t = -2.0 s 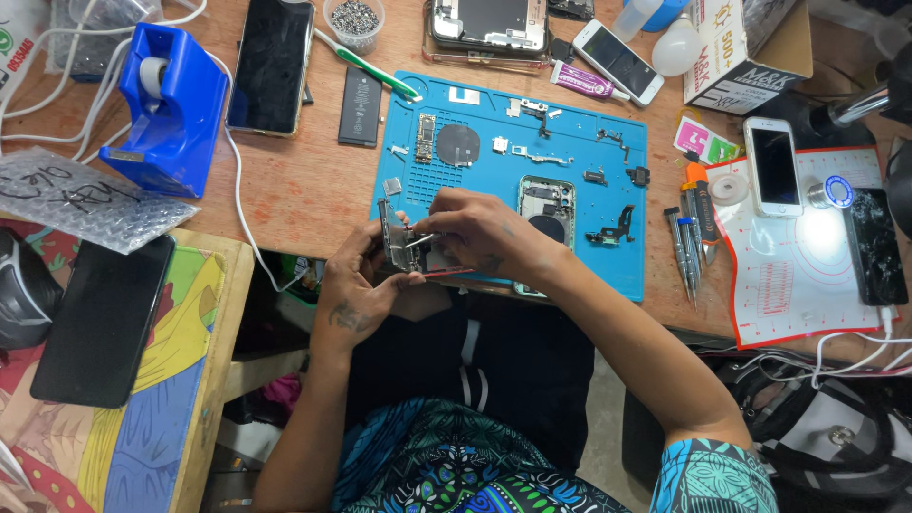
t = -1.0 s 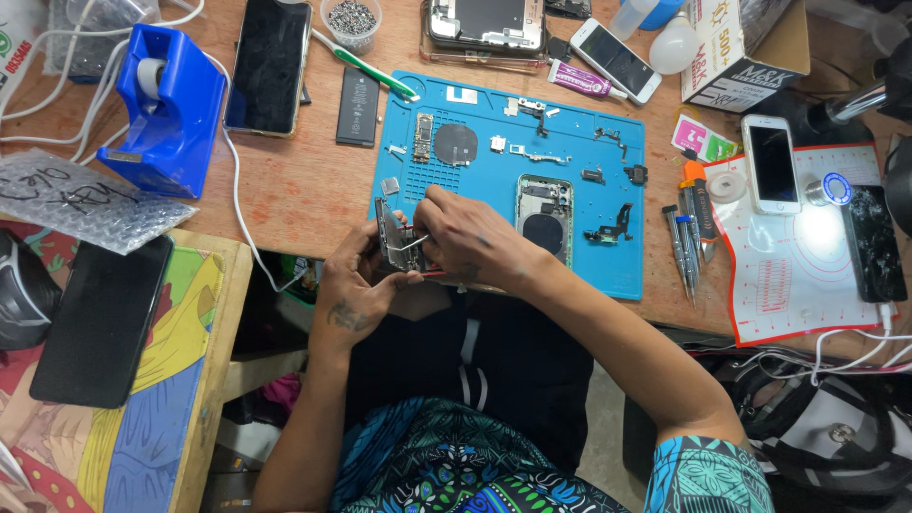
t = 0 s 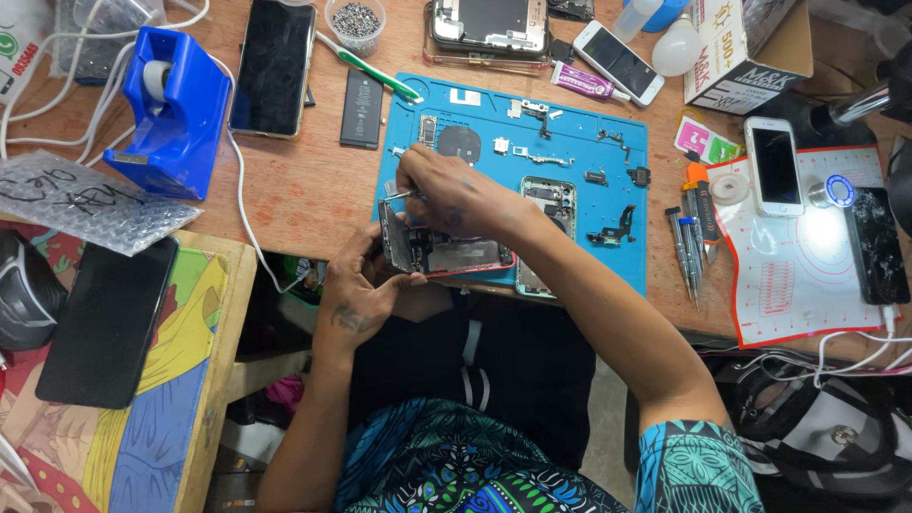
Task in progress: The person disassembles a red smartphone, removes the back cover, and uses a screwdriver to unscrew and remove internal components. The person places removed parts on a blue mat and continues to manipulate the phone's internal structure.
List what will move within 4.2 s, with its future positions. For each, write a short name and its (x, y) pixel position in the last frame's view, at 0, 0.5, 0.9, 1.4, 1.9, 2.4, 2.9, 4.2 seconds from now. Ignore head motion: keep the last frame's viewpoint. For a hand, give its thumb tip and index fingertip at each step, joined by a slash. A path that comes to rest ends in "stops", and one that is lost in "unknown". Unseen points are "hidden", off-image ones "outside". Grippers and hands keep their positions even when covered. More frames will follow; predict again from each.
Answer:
red-capped precision screwdriver: (405, 194) (403, 187) (456, 208) (435, 226) (433, 216) (447, 207) (427, 230) (427, 221)
right hand: (412, 205)/(410, 185) (410, 196)/(397, 183) (445, 217)/(442, 206) (449, 245)/(433, 227) (437, 228)/(443, 233) (437, 217)/(447, 230) (440, 242)/(430, 240) (449, 236)/(438, 238)

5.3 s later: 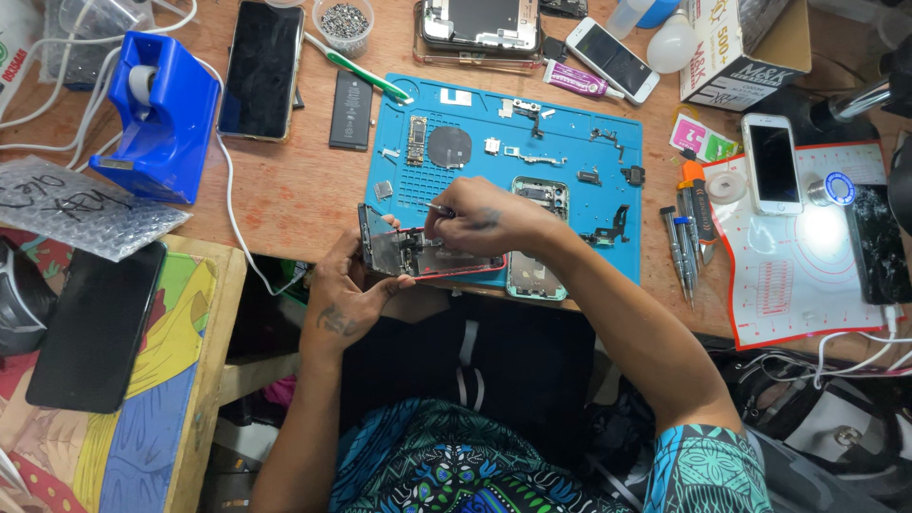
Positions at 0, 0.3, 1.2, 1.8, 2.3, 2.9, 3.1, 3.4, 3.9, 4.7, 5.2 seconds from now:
phone screen assembly with metal backing: (379, 241) (380, 240) (379, 243) (379, 241) (368, 239) (295, 181) (305, 188) (289, 191) (278, 207) (329, 208) (297, 190)
red-capped precision screwdriver: (440, 208) (441, 207) (436, 210) (438, 205) (447, 198) (492, 213) (523, 219) (559, 218) (581, 219) (702, 262) (654, 276)
left hand: (417, 280)/(392, 223) (418, 279)/(392, 226) (417, 283)/(391, 226) (418, 285)/(392, 226) (412, 280)/(387, 223) (313, 217)/(339, 212) (298, 216)/(321, 207) (275, 211)/(269, 210) (274, 159)/(262, 143) (341, 170)/(306, 118) (425, 266)/(408, 218)
right hand: (450, 226)/(432, 232) (446, 227)/(419, 233) (442, 240)/(422, 245) (434, 240)/(422, 249) (441, 234)/(427, 240) (468, 232)/(460, 228) (494, 235)/(486, 223) (521, 230)/(512, 216) (542, 233)/(534, 211) (712, 241)/(665, 233) (663, 275)/(630, 268)

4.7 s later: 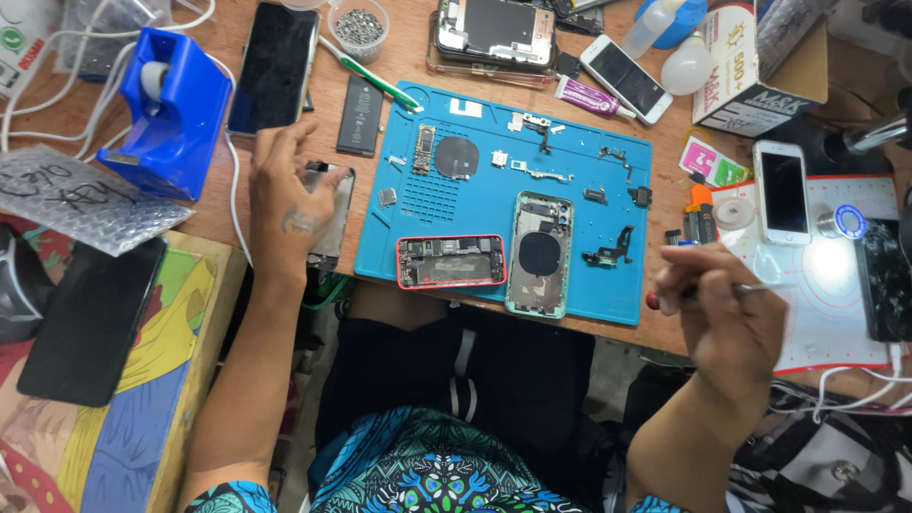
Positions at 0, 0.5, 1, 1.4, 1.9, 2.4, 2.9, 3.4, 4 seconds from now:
red-capped precision screwdriver: (705, 294) (656, 302) (644, 317) (632, 272) (526, 233) (550, 172) (584, 168) (580, 176) (586, 194)
left hand: (347, 176)/(316, 123) (426, 278)/(411, 230) (433, 300)/(417, 230) (430, 293)/(410, 219) (421, 288)/(406, 223) (378, 213)/(376, 195) (396, 207)/(391, 198) (303, 199)/(302, 191) (285, 209)/(281, 200)
right hand: (717, 274)/(669, 261) (664, 302)/(632, 291) (629, 306)/(619, 294) (622, 285)/(620, 244) (534, 242)/(507, 216) (545, 180)/(553, 154) (589, 181)/(609, 167) (585, 175)/(594, 173) (565, 198)/(581, 188)

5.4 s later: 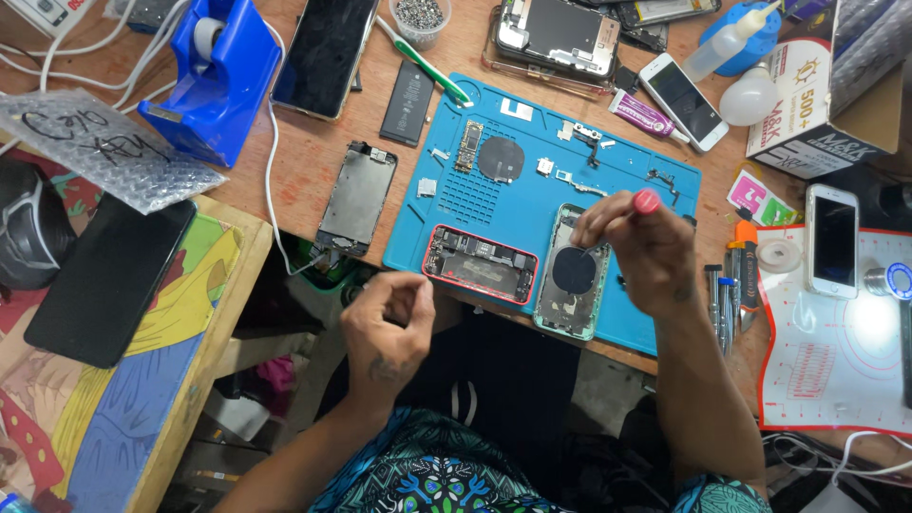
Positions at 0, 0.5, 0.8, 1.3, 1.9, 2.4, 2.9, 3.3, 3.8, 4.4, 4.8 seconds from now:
red-capped precision screwdriver: (636, 209) (514, 252) (502, 245) (519, 249) (547, 235) (609, 195) (582, 212) (547, 197) (520, 194) (513, 195) (507, 196)
left hand: (433, 286)/(426, 284) (464, 300)/(458, 301) (463, 305)/(461, 294) (471, 310)/(460, 282) (456, 279)/(451, 246) (471, 277)/(464, 236) (479, 333)/(469, 255) (476, 335)/(474, 288) (492, 334)/(475, 290) stops
right hand: (607, 228)/(601, 225) (505, 265)/(506, 245) (507, 255)/(505, 242) (514, 256)/(512, 239) (535, 247)/(543, 238) (593, 209)/(586, 208) (562, 218)/(578, 198) (521, 218)/(561, 153) (498, 214)/(527, 156) (493, 214)/(517, 157) (481, 220)/(499, 164)

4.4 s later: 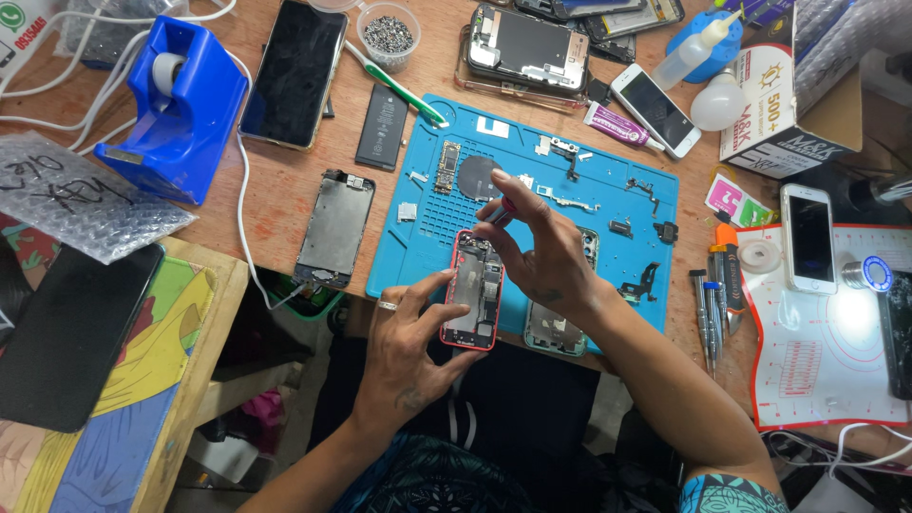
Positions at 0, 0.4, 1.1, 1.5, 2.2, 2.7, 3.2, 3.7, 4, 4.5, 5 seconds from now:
left hand: (488, 360)/(463, 316) (488, 358)/(462, 315) (486, 359)/(463, 313) (485, 352)/(463, 310) (459, 301)/(452, 276) (465, 262)/(456, 235) (464, 260)/(454, 244) (464, 259)/(460, 236) (464, 260)/(462, 239) stops
right hand: (477, 234)/(497, 178) (465, 242)/(480, 185) (489, 230)/(492, 173) (483, 240)/(489, 185) (481, 237)/(495, 179) (484, 236)/(496, 182) (491, 233)/(510, 177) (492, 227)/(512, 175) (488, 229)/(506, 176) (493, 228)/(508, 175) (497, 228)/(517, 172)

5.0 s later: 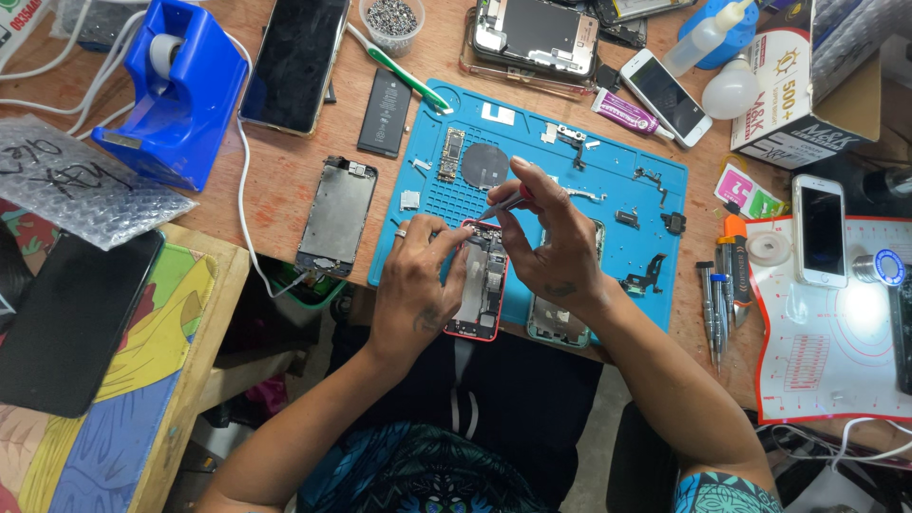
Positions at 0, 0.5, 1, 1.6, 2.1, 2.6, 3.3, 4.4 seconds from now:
red-capped precision screwdriver: (502, 205) (504, 207) (498, 212) (498, 211) (498, 211) (500, 209) (496, 208) (484, 202)
right hand: (496, 217)/(515, 160) (497, 222)/(516, 167) (495, 224)/(508, 172) (495, 222)/(512, 169) (495, 222)/(509, 171) (495, 220)/(511, 165) (489, 222)/(506, 170) (473, 225)/(479, 169)

